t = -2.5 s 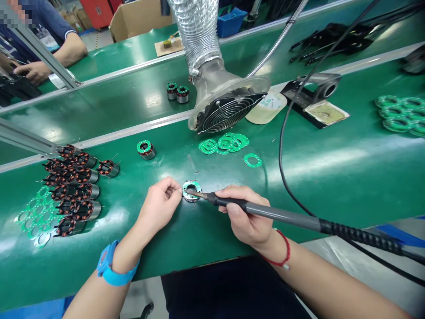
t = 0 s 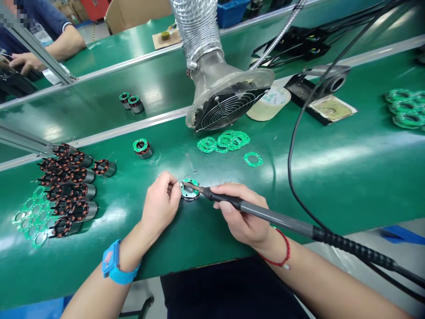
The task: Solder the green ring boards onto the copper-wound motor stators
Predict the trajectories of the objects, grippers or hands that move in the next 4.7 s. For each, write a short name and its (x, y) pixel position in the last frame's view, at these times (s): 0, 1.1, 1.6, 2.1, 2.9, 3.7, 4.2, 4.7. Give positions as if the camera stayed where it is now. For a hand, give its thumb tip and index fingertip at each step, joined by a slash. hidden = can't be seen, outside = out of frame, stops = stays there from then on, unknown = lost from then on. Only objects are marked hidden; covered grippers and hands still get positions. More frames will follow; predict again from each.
soldering iron: (252, 209) (204, 192) (208, 207) (211, 206) (259, 214) (216, 193) (214, 191) (212, 189)
left hand: (174, 186)/(176, 189) (182, 193)/(181, 195) (183, 194)/(182, 199) (178, 189)/(178, 195) (175, 188)/(175, 196) (193, 201)/(188, 181) (192, 199)/(193, 177) (187, 203)/(186, 178)
right hand: (218, 201)/(211, 193) (187, 203)/(185, 179) (198, 206)/(185, 192) (203, 200)/(189, 189) (222, 204)/(215, 199) (201, 191)/(198, 173) (196, 195)/(196, 172) (197, 192)/(195, 171)

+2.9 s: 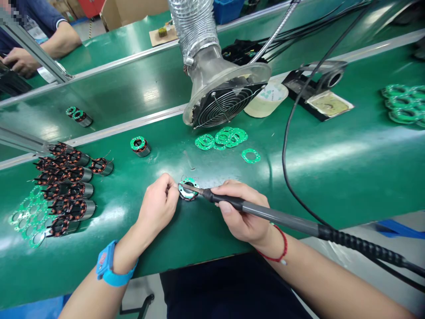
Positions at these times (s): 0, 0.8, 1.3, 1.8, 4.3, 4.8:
soldering iron: (256, 209) (214, 190) (211, 188) (209, 186) (217, 178) (301, 117)
left hand: (173, 186)/(173, 194) (191, 198)/(185, 178) (190, 197)/(191, 174) (185, 201)/(183, 176) unknown
right hand: (219, 200)/(212, 196) (199, 189)/(196, 170) (193, 193)/(194, 169) (194, 189)/(193, 168) (215, 178)/(207, 160) (286, 109)/(283, 96)

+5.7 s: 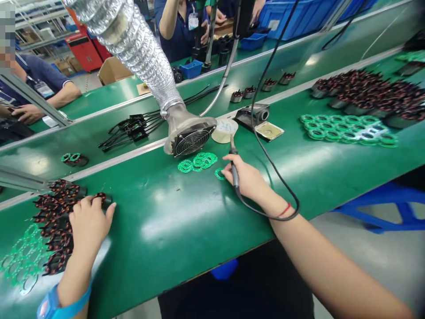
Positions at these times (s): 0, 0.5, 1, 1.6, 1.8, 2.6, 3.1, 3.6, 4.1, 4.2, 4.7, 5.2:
soldering iron: (234, 168) (207, 187) (231, 190) (245, 188) (245, 188) (239, 193) (231, 189) (217, 199) (203, 192) (206, 192) (215, 198) (218, 200)
copper-wound stator: (103, 201) (164, 209) (175, 203) (189, 198) (189, 199) (188, 199) (193, 207) (194, 205) (192, 200) (193, 200) (198, 202) (200, 204)
green ring board: (220, 174) (199, 190) (200, 188) (200, 188) (200, 188) (200, 188) (203, 191) (207, 202) (198, 195) (200, 195) (202, 199) (202, 200)
left hand: (115, 204)/(104, 202) (159, 216)/(154, 200) (178, 213)/(179, 196) (195, 207)/(192, 190) (194, 206)/(193, 190) (194, 206)/(192, 190) (202, 215)/(195, 193) (200, 215)/(197, 196) (194, 206)/(196, 191) (195, 206)/(196, 191) (198, 208)/(200, 193) (209, 208)/(205, 194)
right hand: (224, 170)/(222, 159) (204, 195)/(194, 184) (217, 189)/(211, 180) (229, 188)/(227, 189) (229, 189)/(226, 189) (222, 190)/(216, 178) (212, 186)/(212, 173) (205, 209)/(202, 188) (200, 200)/(190, 187) (199, 201)/(192, 186) (202, 206)/(199, 188) (212, 203)/(202, 187)

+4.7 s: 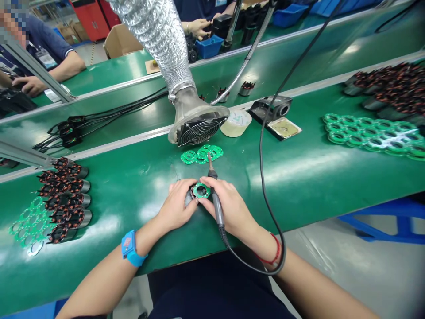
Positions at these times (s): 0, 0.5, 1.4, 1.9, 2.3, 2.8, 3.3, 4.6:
soldering iron: (215, 192) (218, 194) (222, 193) (234, 176) (239, 147) stops
bunch of copper-wound stators: hidden hidden hidden (162, 107) (162, 107) (156, 113) (170, 105) (169, 112)
left hand: (197, 200)/(200, 185) (207, 200)/(205, 187) (203, 200)/(208, 189) (199, 198)/(196, 173) (152, 128)/(147, 120) (157, 110)/(151, 108) (183, 104)/(181, 103) (167, 114)/(159, 94)
right hand: (201, 198)/(200, 180) (212, 196)/(203, 180) (212, 197)/(208, 183) (223, 178)/(218, 162) (225, 144)/(227, 134) (230, 142)/(229, 131) (230, 141)/(227, 133) (227, 144)/(227, 133)

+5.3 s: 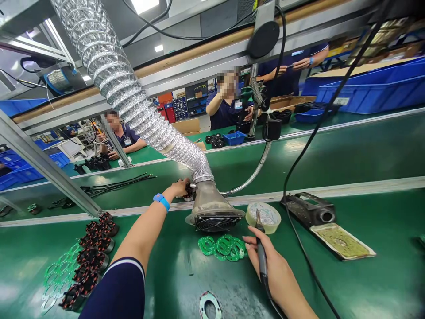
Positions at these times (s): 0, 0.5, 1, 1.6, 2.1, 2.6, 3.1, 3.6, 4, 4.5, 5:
soldering iron: (261, 250) (264, 249) (260, 265) (220, 310) (216, 311) outside outside outside (221, 309) (218, 314) outside
copper-wound stator: (211, 307) (211, 307) (211, 307) (208, 308) (206, 307) (206, 308) (210, 310) (211, 311) (212, 306) (202, 304) (201, 304)
green ring board: (211, 307) (211, 307) (211, 307) (207, 307) (205, 305) (205, 305) (209, 307) (209, 307) (210, 303) (200, 301) (199, 301)
bunch of copper-wound stators: (188, 190) (175, 194) (163, 209) (144, 234) stops
left hand: (188, 193)/(186, 188) (179, 195)/(177, 191) unknown
right hand: (249, 245)/(248, 230) (252, 243)/(250, 228) (244, 257)/(243, 240) outside/(202, 296) outside/(199, 289) outside/(205, 293) outside outside/(216, 292) outside/(204, 283) (207, 318)/(199, 287) outside/(188, 297)

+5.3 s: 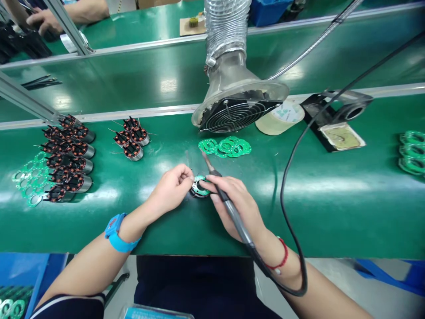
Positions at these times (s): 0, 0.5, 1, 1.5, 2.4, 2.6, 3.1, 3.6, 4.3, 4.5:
soldering iron: (226, 200) (266, 211) (261, 207) (216, 184) (214, 198) (218, 190) (210, 185) (212, 196) (258, 207) (258, 209)
right hand: (213, 196)/(207, 178) (241, 204)/(231, 193) (237, 201)/(232, 186) (202, 193)/(199, 169) (205, 197)/(196, 182) (201, 193)/(200, 173) (195, 194)/(194, 172) (202, 194)/(192, 181) (226, 198)/(224, 190) (225, 199)/(223, 192)

